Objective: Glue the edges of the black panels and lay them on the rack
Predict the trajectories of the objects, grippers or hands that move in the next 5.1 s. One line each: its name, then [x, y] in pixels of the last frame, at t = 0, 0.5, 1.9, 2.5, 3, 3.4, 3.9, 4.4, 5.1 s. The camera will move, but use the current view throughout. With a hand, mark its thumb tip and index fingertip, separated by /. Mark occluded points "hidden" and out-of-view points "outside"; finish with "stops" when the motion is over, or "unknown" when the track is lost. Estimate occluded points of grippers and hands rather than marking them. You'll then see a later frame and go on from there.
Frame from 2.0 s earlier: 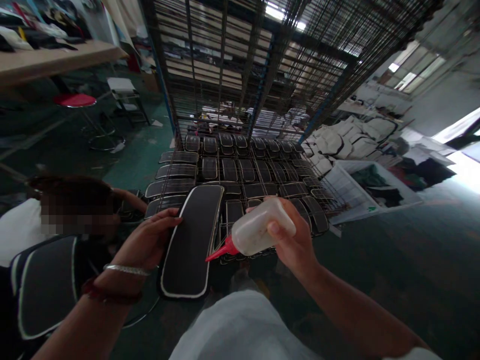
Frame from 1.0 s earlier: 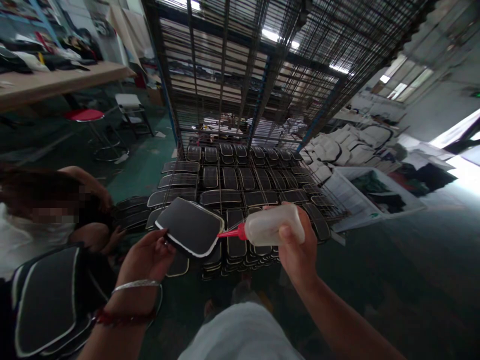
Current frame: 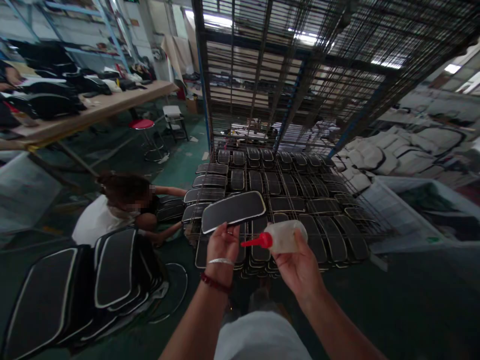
black panel with white edging: [233, 211] hidden [230, 259] [233, 256] [232, 255] [231, 253] stops
translucent glue bottle with red nozzle: [282, 237] [269, 233] [308, 193] [310, 192] [301, 209] [295, 224] [292, 234] [286, 231] [286, 219]
right hand: [296, 226]/[288, 226] [284, 219]/[274, 221] [319, 188]/[310, 169] [320, 182]/[316, 181] [312, 198]/[306, 196] [305, 218]/[300, 203] [298, 230]/[297, 206] [290, 231]/[289, 206] [286, 220]/[290, 198]

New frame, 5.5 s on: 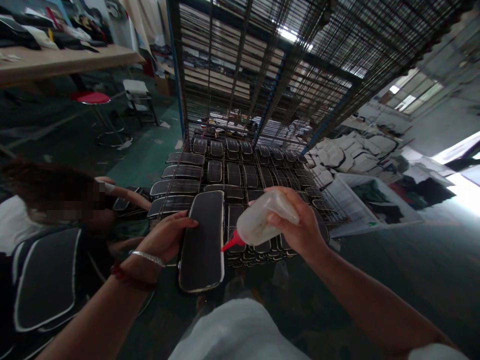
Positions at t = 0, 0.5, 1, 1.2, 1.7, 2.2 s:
black panel with white edging: [203, 240] [198, 232] [194, 231] [200, 231] [212, 241] [212, 245]
translucent glue bottle with red nozzle: [263, 219] [263, 220] [260, 221] [257, 206] [242, 206] [248, 212]
left hand: [202, 227]/[204, 217] [189, 222]/[192, 213] [184, 223]/[185, 214] [191, 225]/[193, 214] [201, 231]/[205, 220] [201, 233]/[204, 221]
right hand: [264, 217]/[264, 197] [266, 217]/[266, 194] [267, 216]/[265, 198] [267, 196]/[262, 195] [244, 203]/[249, 193] [250, 209]/[252, 192]

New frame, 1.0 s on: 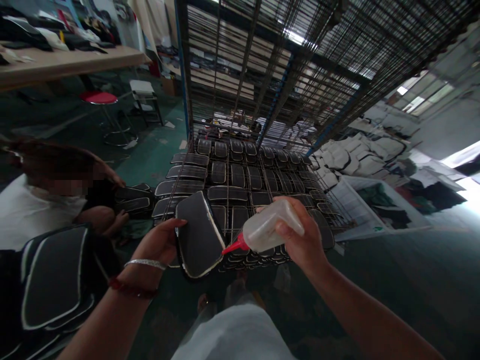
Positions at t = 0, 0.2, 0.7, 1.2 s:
black panel with white edging: [199, 234] [206, 234] [218, 245] [218, 249]
translucent glue bottle with red nozzle: [268, 227] [264, 211] [249, 211] [255, 217]
left hand: [189, 226]/[190, 217] [196, 228]/[199, 217] [207, 235]/[211, 223] [207, 237]/[210, 224]
right hand: [276, 223]/[273, 203] [275, 202]/[269, 200] [251, 208]/[256, 197] [258, 215]/[260, 197]

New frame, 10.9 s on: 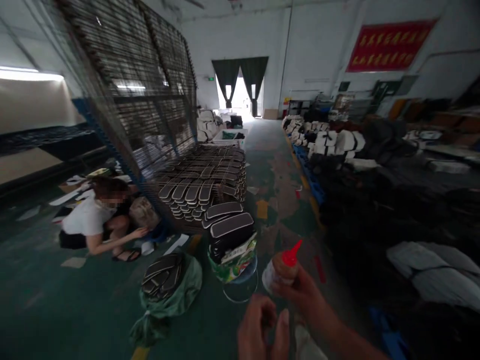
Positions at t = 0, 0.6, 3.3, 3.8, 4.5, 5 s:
white-labelled glue bottle with red nozzle: [281, 272] [301, 187] [227, 143] [222, 128] [222, 121] [222, 121]
black panel with white edging: [223, 210] [223, 210] [222, 201] [222, 167] [230, 147] [232, 147]
left hand: [291, 294]/[284, 286] [309, 183]/[301, 184] [221, 193]/[217, 208] [222, 161]/[216, 170] [225, 142]/[223, 148] [227, 144]/[224, 148]
right hand: [273, 285]/[276, 270] [306, 196]/[302, 185] [227, 140]/[225, 142] [222, 123]/[219, 125] [222, 114]/[219, 121] [222, 116]/[218, 121]

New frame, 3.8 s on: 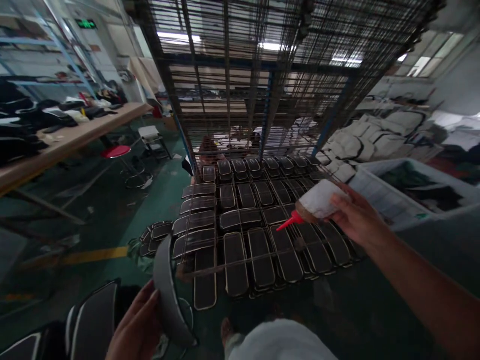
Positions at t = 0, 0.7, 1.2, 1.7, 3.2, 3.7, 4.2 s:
white-labelled glue bottle with red nozzle: [319, 202] [326, 193] [324, 195] [316, 195] [318, 201] [317, 201] [311, 198]
black panel with white edging: [171, 292] [244, 288] [240, 303] [237, 302] hidden [229, 275] [233, 282]
left hand: [176, 288]/[170, 272] [242, 262]/[237, 256] [229, 278]/[229, 267] [227, 275]/[226, 264] unknown
right hand: [330, 196]/[325, 186] [351, 176]/[324, 179] [337, 184]/[318, 180] [326, 183]/[311, 182] [321, 186]/[311, 189] [334, 181]/[313, 192] [316, 193]/[307, 187]

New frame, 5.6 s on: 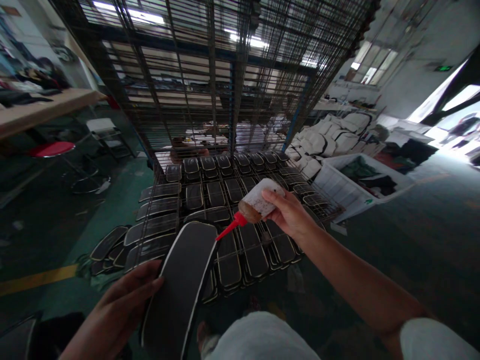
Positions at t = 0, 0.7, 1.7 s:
white-labelled glue bottle with red nozzle: [259, 202] [251, 209] [247, 243]
left hand: [171, 285]/[164, 266] [180, 270]/[173, 252] unknown
right hand: [262, 190]/[262, 193] [251, 199]/[256, 200] [250, 244]/[253, 217]

